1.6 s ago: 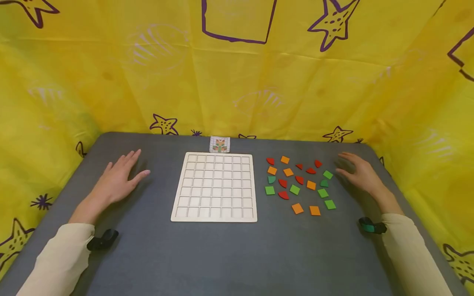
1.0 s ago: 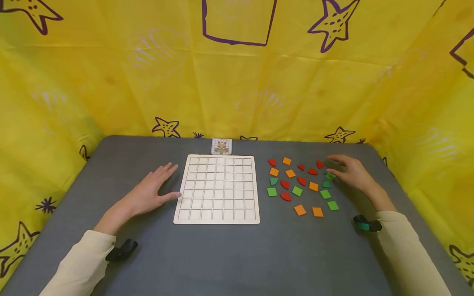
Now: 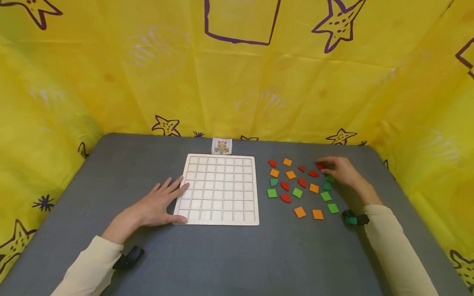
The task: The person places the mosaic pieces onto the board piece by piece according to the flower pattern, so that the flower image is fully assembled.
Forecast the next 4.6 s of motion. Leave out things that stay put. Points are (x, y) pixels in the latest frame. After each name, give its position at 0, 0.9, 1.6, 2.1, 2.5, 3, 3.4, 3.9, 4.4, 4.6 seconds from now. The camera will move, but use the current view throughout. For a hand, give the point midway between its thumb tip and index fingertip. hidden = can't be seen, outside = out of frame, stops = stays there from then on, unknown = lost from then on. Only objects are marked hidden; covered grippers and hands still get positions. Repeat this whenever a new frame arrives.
red quarter-circle mosaic piece: (320, 165) (321, 168) (318, 166) (310, 165) (301, 164) (284, 163) (269, 163) (249, 164) (234, 167) (232, 168)
right hand: (318, 167) (321, 168) (319, 164) (310, 161) (300, 161) (283, 159) (267, 160) (246, 161) (230, 163) (227, 164)

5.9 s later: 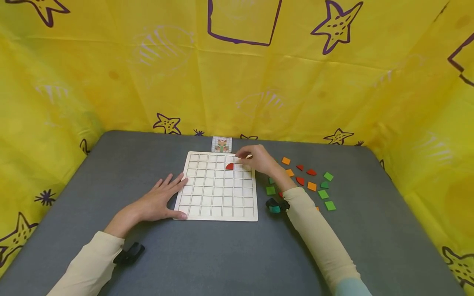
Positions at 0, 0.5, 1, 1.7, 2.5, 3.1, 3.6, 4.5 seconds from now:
red triangular mosaic piece: (300, 167) (300, 167) (300, 167) (300, 167) (301, 167) (294, 160) (280, 158) (252, 158)
right hand: (235, 160) (256, 157) (279, 160) (299, 166) (300, 165) (291, 162) (276, 158) (249, 157)

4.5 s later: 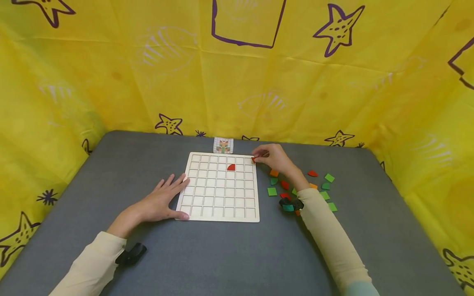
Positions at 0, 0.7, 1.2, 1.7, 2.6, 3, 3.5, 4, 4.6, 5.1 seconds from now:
red triangular mosaic piece: (253, 159) (233, 162) (223, 165) stops
right hand: (251, 158) (230, 161) (219, 163) (217, 164) (216, 163) (217, 163) (218, 162) (232, 158) (267, 157) (269, 162)

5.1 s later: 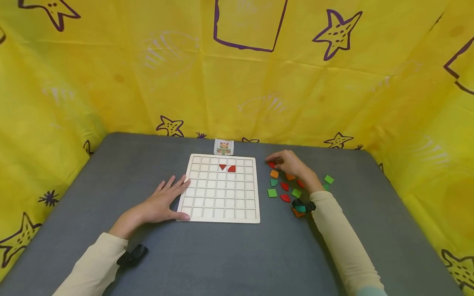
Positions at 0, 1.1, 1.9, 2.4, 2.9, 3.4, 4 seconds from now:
red quarter-circle mosaic piece: (273, 164) (276, 165) (264, 158) (253, 159) (243, 162) (232, 163) (218, 165)
right hand: (269, 164) (272, 168) (260, 157) (249, 157) (238, 160) (228, 162) (213, 163)

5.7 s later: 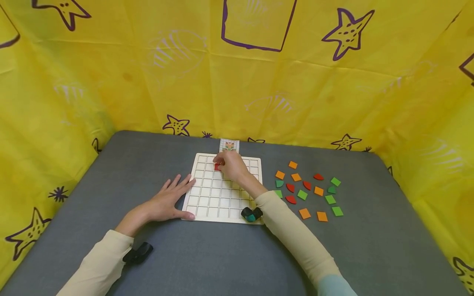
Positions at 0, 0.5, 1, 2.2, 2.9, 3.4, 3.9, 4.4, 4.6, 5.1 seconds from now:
orange square mosaic piece: (293, 165) (293, 165) (293, 165) hidden (295, 166) (289, 165) (276, 165) (262, 167) (257, 168) (239, 170)
right hand: (212, 165) (212, 164) (226, 161) (281, 161) (291, 163) (286, 161) (273, 161) (259, 162) (252, 163) (235, 165)

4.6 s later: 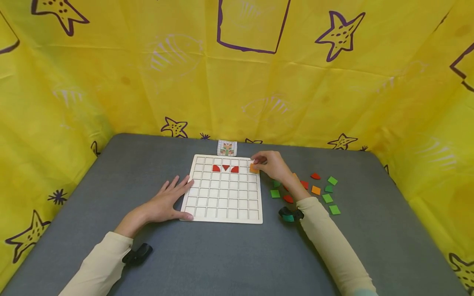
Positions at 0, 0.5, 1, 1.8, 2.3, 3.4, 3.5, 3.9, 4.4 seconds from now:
orange square mosaic piece: (254, 169) (237, 170) (229, 173) (227, 175) stops
right hand: (250, 163) (232, 165) (223, 169) (222, 171) (219, 173) (224, 171) (228, 169) (246, 165) (269, 167)

